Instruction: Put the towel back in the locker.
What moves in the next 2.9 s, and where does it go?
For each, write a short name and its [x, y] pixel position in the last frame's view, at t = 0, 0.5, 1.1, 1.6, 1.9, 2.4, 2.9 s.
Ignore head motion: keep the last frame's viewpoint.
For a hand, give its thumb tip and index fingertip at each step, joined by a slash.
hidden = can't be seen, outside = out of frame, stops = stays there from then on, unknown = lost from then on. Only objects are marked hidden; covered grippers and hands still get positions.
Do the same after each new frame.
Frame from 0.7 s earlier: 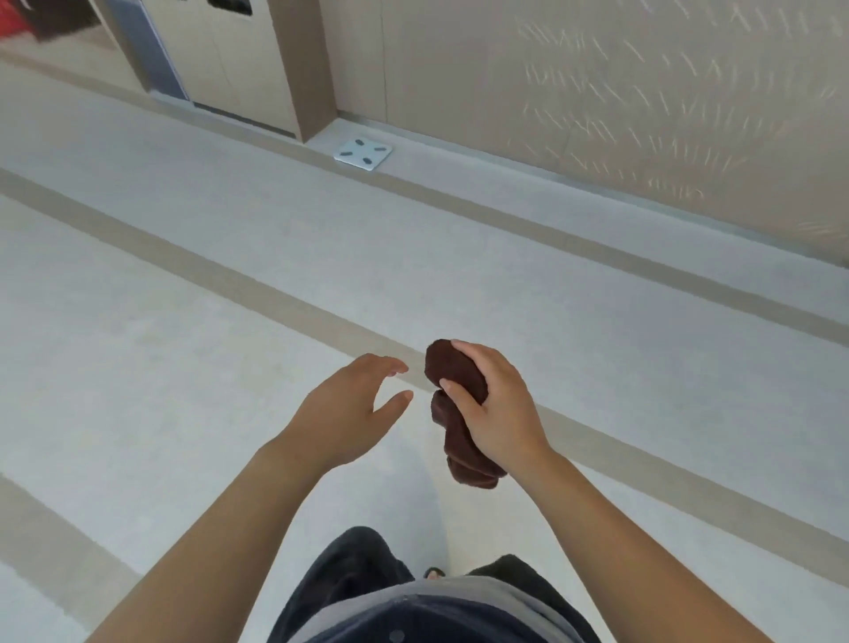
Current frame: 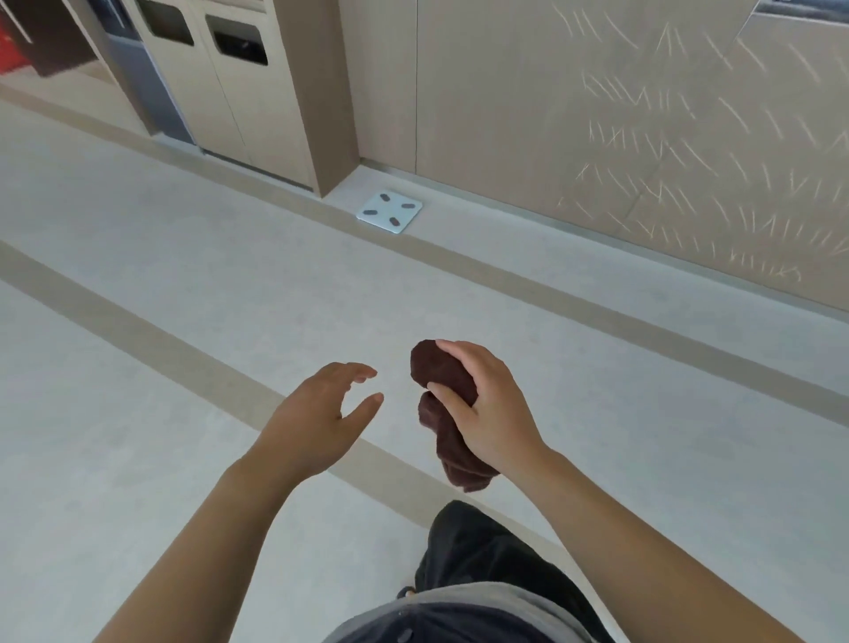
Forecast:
dark brown towel: [448, 415] [371, 174] [267, 62] [245, 24] [220, 10] outside outside
left hand: [380, 393]/[379, 369] [320, 159]/[320, 154] [236, 48]/[237, 49] [219, 9]/[220, 12] outside outside outside
right hand: [434, 380]/[435, 344] [359, 155]/[359, 138] [256, 48]/[255, 36] [237, 13]/[237, 5] outside outside outside

